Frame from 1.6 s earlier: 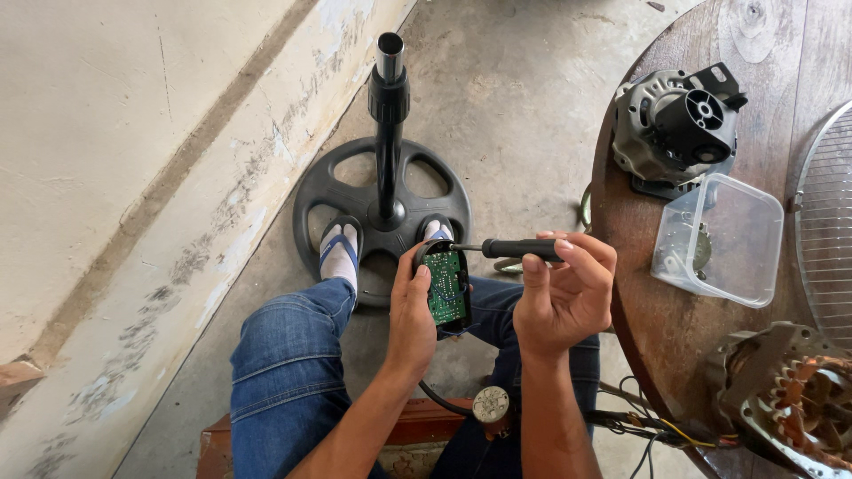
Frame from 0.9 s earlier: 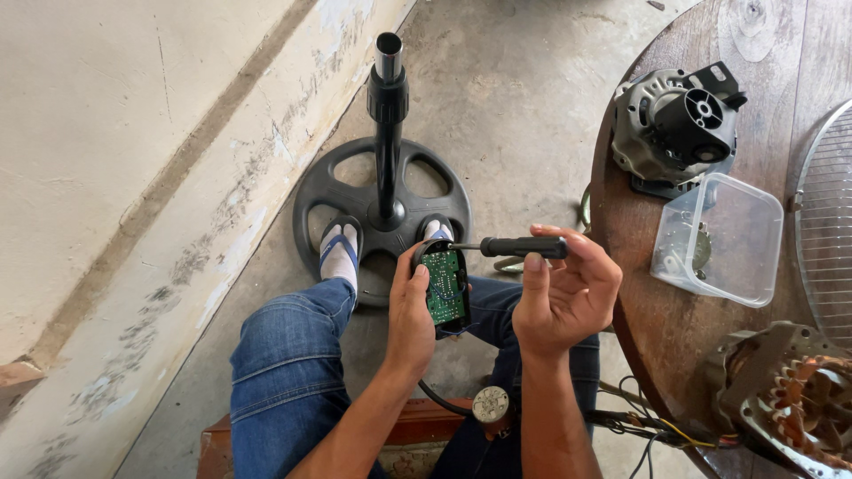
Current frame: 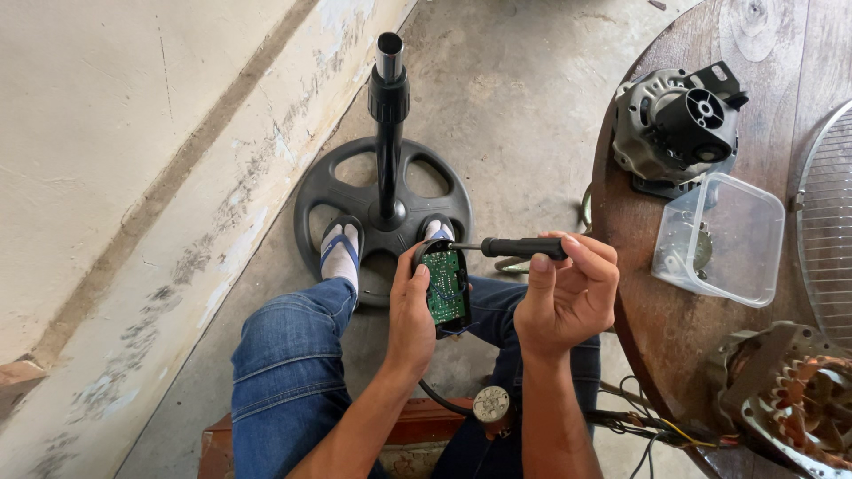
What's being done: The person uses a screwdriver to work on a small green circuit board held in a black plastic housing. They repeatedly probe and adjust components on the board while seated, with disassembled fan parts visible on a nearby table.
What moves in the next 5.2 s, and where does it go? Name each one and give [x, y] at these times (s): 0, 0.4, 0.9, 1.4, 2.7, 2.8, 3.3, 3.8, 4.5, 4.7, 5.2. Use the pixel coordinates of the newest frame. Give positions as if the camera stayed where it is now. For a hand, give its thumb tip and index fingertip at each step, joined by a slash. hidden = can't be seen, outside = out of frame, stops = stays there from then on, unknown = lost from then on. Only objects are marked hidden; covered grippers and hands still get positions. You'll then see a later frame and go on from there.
right hand: [541, 254]/[565, 246] [532, 264]/[563, 249] [539, 254]/[564, 245] [538, 256]/[572, 250] [540, 254]/[562, 248] [540, 254]/[562, 248] [528, 261]/[561, 256] [532, 257]/[559, 255] [537, 253]/[556, 251] [539, 255]/[557, 251] [525, 260]/[559, 252]

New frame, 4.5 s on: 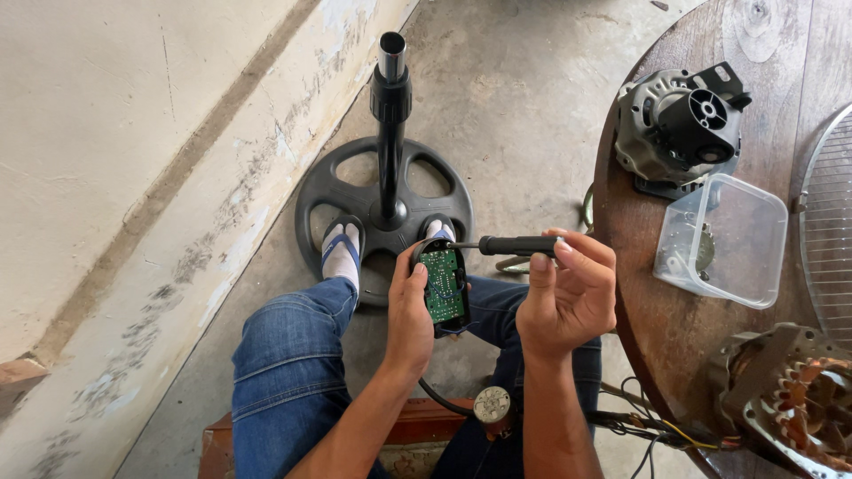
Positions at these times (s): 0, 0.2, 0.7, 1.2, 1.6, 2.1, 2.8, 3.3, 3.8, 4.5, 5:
right hand: [539, 252]/[558, 250] [541, 253]/[559, 249] [526, 259]/[561, 251] [529, 257]/[566, 251] [524, 252]/[559, 249] [524, 253]/[551, 251] [527, 253]/[552, 251] [518, 261]/[549, 251] [519, 265]/[553, 259] stops

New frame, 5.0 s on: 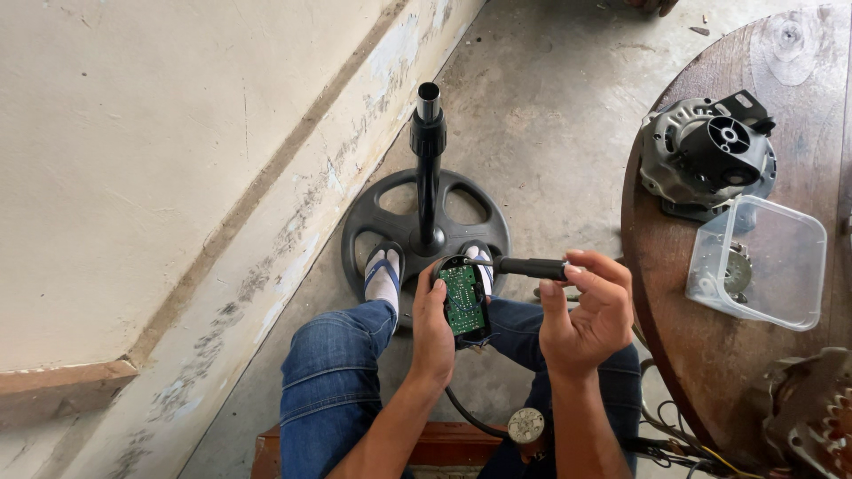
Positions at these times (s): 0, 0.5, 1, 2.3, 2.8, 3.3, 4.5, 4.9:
black-handled screwdriver: [523, 267] [522, 269] [523, 268] [530, 289] [529, 274] stops
right hand: [544, 278]/[573, 272] [548, 278]/[571, 278] [547, 278]/[571, 275] [533, 274]/[551, 274] [544, 275]/[582, 269] [533, 278]/[576, 262] stops

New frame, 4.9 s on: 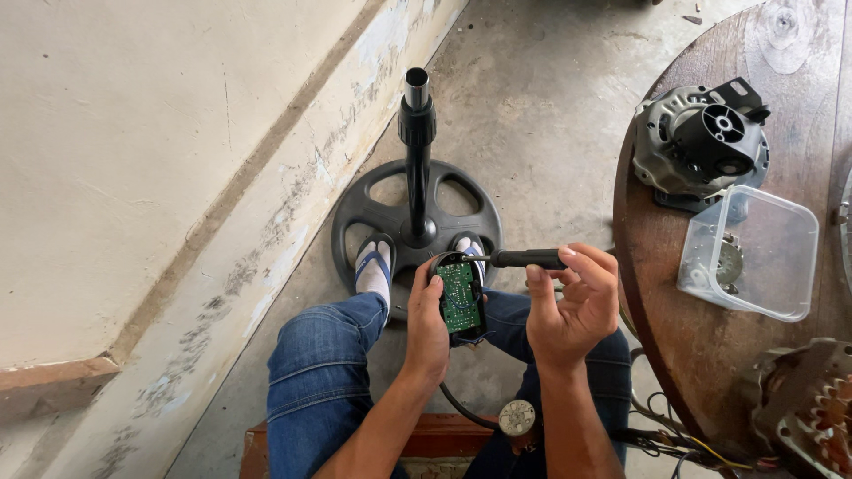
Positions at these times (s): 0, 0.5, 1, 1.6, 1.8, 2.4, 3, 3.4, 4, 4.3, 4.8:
green circuit board in black housing: [459, 297] [462, 298] [469, 300] [467, 300] [467, 300] [471, 302] [474, 310] [473, 310] [466, 304] stops
left hand: [437, 277]/[456, 258] [440, 281]/[459, 259] [447, 280]/[470, 260] [444, 279]/[469, 259] [444, 278]/[469, 260] [453, 282]/[475, 265] [473, 289]/[479, 279] [472, 289]/[478, 282] [463, 285]/[466, 270] stops
right hand: [531, 266]/[566, 254] [529, 268]/[572, 255] [535, 263]/[583, 251] [539, 264]/[571, 249] [534, 266]/[570, 252] [523, 269]/[575, 251] [499, 267]/[543, 231] [512, 259]/[543, 234] [493, 268]/[512, 246] [489, 267]/[511, 239] [495, 267]/[540, 237]

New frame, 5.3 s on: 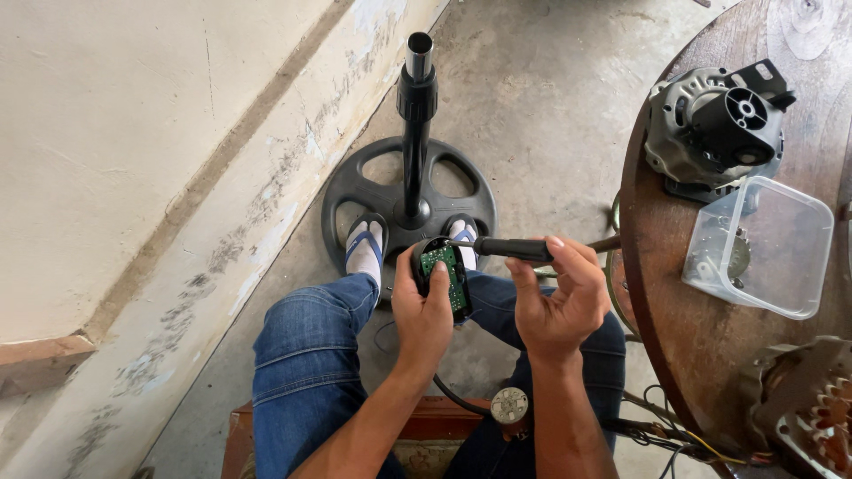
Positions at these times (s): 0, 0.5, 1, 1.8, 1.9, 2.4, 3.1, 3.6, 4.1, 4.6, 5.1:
right hand: [512, 257]/[552, 242] [517, 262]/[556, 246] [521, 259]/[549, 245] [530, 260]/[556, 251] [532, 257]/[554, 249] [529, 257]/[550, 251] [536, 256]/[559, 252] [537, 257]/[559, 250] [529, 260]/[553, 255] stops

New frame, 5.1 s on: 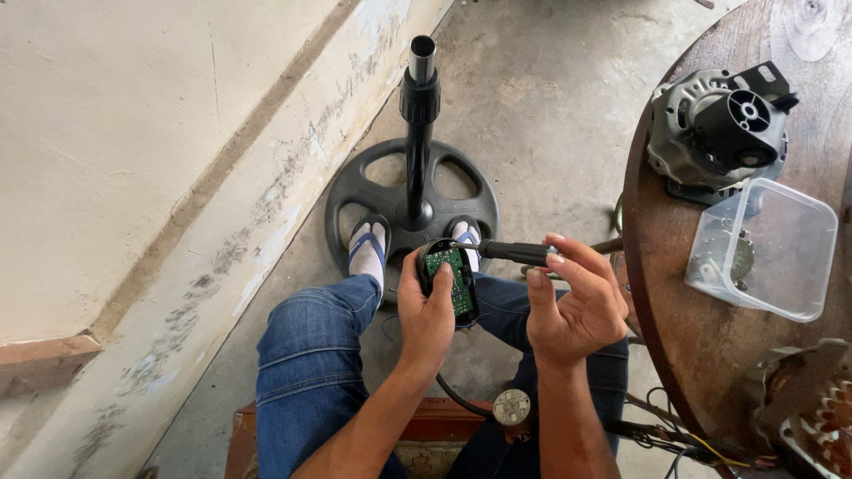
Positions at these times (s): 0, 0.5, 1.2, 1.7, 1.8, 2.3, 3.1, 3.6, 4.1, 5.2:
black-handled screwdriver: [509, 251] [514, 251] [520, 253] [520, 251] [520, 251] [524, 252] [525, 255] [532, 255] [534, 258] [513, 262]
green circuit board in black housing: [450, 283] [454, 286] [462, 291] [462, 291] [462, 291] [469, 295] [479, 308] [479, 310] [475, 306] [459, 290]
left hand: [448, 266]/[447, 252] [452, 265]/[451, 251] [461, 272]/[465, 260] [461, 270]/[464, 260] [461, 271]/[465, 261] [467, 277]/[451, 237] [477, 286]/[496, 264] [476, 285]/[495, 259] [471, 284]/[491, 262] [451, 271]/[462, 242]
right hand: [531, 265]/[555, 257] [542, 260]/[564, 250] [527, 258]/[561, 249] [536, 253]/[561, 244] [533, 258]/[558, 246] [539, 253]/[557, 241] [530, 256]/[550, 240] [548, 258]/[566, 236] [550, 253]/[584, 234] [474, 255]/[492, 244]

